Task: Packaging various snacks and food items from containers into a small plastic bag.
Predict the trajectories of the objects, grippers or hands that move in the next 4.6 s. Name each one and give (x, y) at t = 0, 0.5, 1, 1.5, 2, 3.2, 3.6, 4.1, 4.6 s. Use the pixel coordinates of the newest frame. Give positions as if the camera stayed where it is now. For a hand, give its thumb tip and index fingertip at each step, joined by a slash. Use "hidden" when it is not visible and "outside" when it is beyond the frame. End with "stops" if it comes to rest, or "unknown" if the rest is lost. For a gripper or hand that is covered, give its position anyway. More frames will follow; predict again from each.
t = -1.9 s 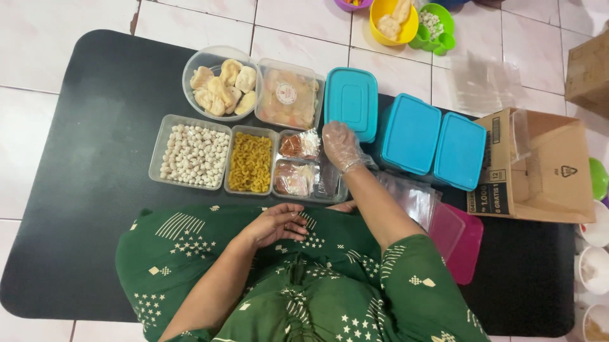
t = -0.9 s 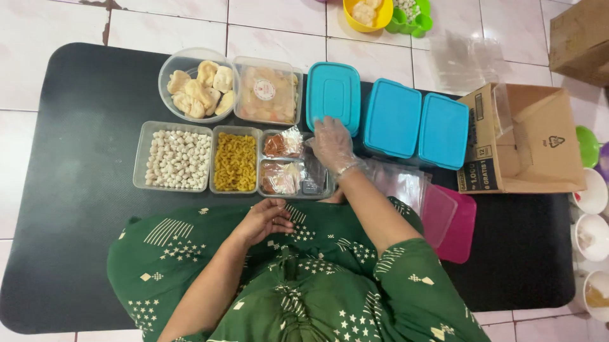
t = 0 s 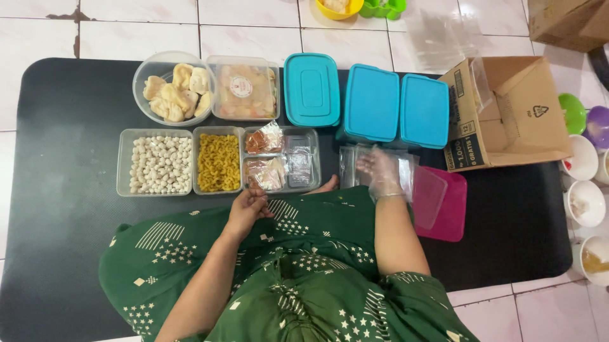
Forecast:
smaller blue-lidded rectangular container: (424, 111) (424, 111) (424, 111) (424, 111) (419, 100) stops
left hand: (264, 199)/(264, 193) (265, 198)/(264, 193) (263, 199)/(262, 194) (262, 199)/(261, 194) (261, 199)/(260, 194) (274, 219)/(271, 207) (277, 220)/(265, 210) (256, 197)/(251, 185) (262, 194)/(260, 184)
right hand: (371, 149)/(366, 153) (384, 131)/(383, 130) (390, 130)/(382, 133) (447, 140)/(440, 142) (440, 119)/(428, 123) (321, 154)/(321, 155) (331, 160)/(337, 154) (316, 163)/(313, 160) (306, 171)/(309, 170)

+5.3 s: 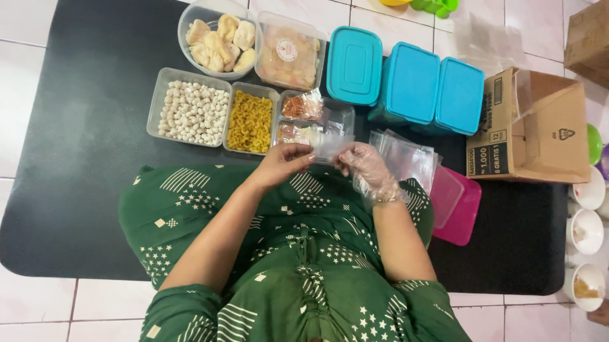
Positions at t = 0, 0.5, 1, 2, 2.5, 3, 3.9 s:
small clear plastic bag: (328, 145) (311, 135) (302, 131) (298, 130) (289, 132) (287, 134) (266, 128)
left hand: (312, 158)/(312, 151) (300, 138)/(300, 135) (291, 137)/(287, 139) (293, 135)/(289, 130) (289, 143)/(286, 145) (284, 134)/(283, 139) (273, 142)/(267, 132)
right hand: (340, 154)/(339, 154) (326, 141)/(328, 134) (314, 134)/(329, 120) (293, 140)/(295, 145) (290, 132)/(291, 132) (278, 147)/(285, 146) (266, 137)/(267, 135)

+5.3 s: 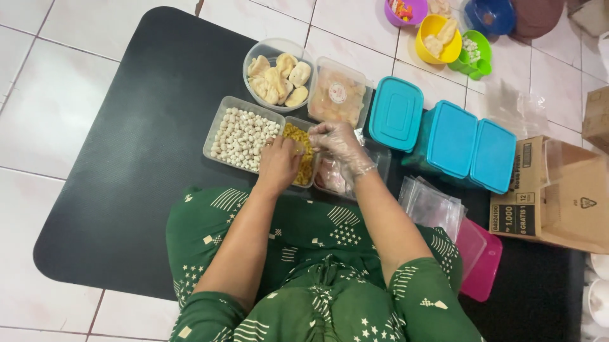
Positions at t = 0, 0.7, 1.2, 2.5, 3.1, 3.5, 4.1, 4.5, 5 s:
left hand: (300, 155)/(291, 150) (307, 158)/(296, 151) (306, 154)/(297, 151) (299, 138)/(293, 141) (307, 156)/(299, 151) (295, 141)/(292, 140) (297, 139)/(287, 137) (300, 143)/(292, 144) (306, 153)/(299, 147)
right hand: (305, 139)/(309, 129) (307, 146)/(302, 134) (305, 145)/(299, 137) (305, 143)/(304, 138) (306, 148)/(303, 140) (306, 136)/(304, 129) (299, 151)/(299, 147) (315, 146)/(312, 137) (307, 143)/(304, 135)

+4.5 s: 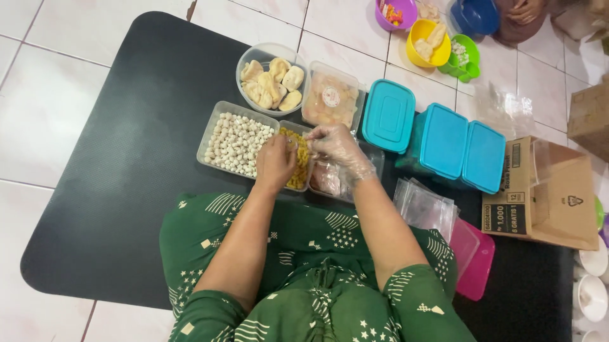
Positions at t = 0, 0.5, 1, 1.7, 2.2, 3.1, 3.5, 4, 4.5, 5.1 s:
small clear plastic bag: (294, 147) (297, 148) (296, 149) (296, 146) (298, 149) (308, 157) (302, 164) (300, 166) (305, 151) (307, 151)
left hand: (293, 146)/(285, 147) (299, 156)/(292, 150) (302, 157)/(294, 148) (297, 143)/(285, 147) (307, 150)/(294, 151) (310, 154)/(309, 146) (304, 149)/(299, 155) (301, 153)/(299, 157) (310, 158)/(308, 145) (315, 159)/(316, 146)

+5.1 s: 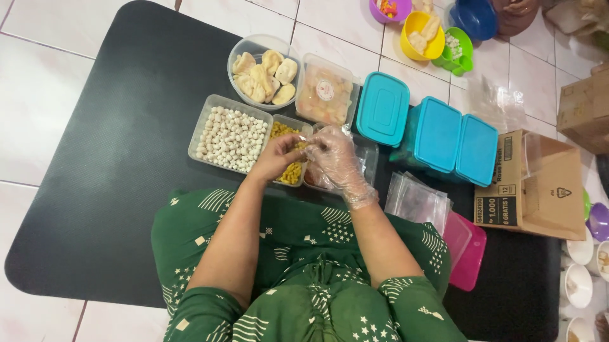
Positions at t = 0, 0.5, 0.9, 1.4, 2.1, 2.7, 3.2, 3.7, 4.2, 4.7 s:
small clear plastic bag: (302, 145) (302, 144) (305, 147) (304, 151) (303, 155) (304, 158) (307, 146) (313, 139) (303, 132) (301, 131)
left hand: (310, 154)/(311, 140) (311, 152)/(312, 138) (309, 146)/(307, 140) (309, 151)/(306, 144) (308, 154)/(306, 151) (307, 154)/(303, 151) (306, 147)/(303, 139) (289, 135)/(288, 135) stops
right hand: (307, 148)/(308, 140) (309, 149)/(306, 143) (310, 145)/(313, 133) (308, 151)/(312, 148) (310, 155)/(312, 152) (314, 155)/(315, 155) (312, 147)/(314, 145) (323, 137)/(323, 137) (308, 130)/(309, 129) (334, 134)/(347, 113)

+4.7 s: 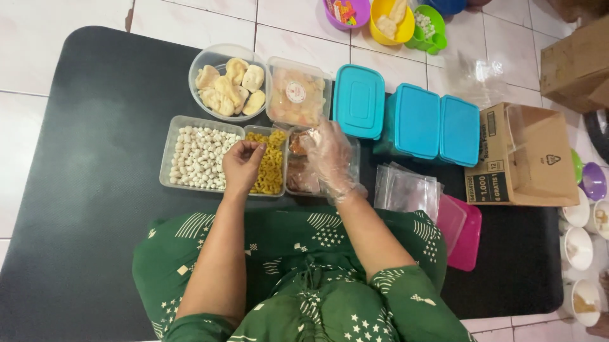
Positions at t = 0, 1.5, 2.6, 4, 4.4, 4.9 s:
small clear plastic bag: hidden hidden (347, 174) (312, 171) (353, 155) (324, 139)
left hand: (264, 146)/(260, 147) (228, 159)/(227, 163) (290, 193)/(284, 181) (251, 176)/(233, 162) (258, 166)/(246, 153) (249, 156)/(255, 161)
right hand: (308, 140)/(319, 116) (344, 200)/(363, 163) (333, 193)/(334, 182) (309, 172)/(306, 164) (351, 156)/(351, 157) (320, 152)/(320, 147)

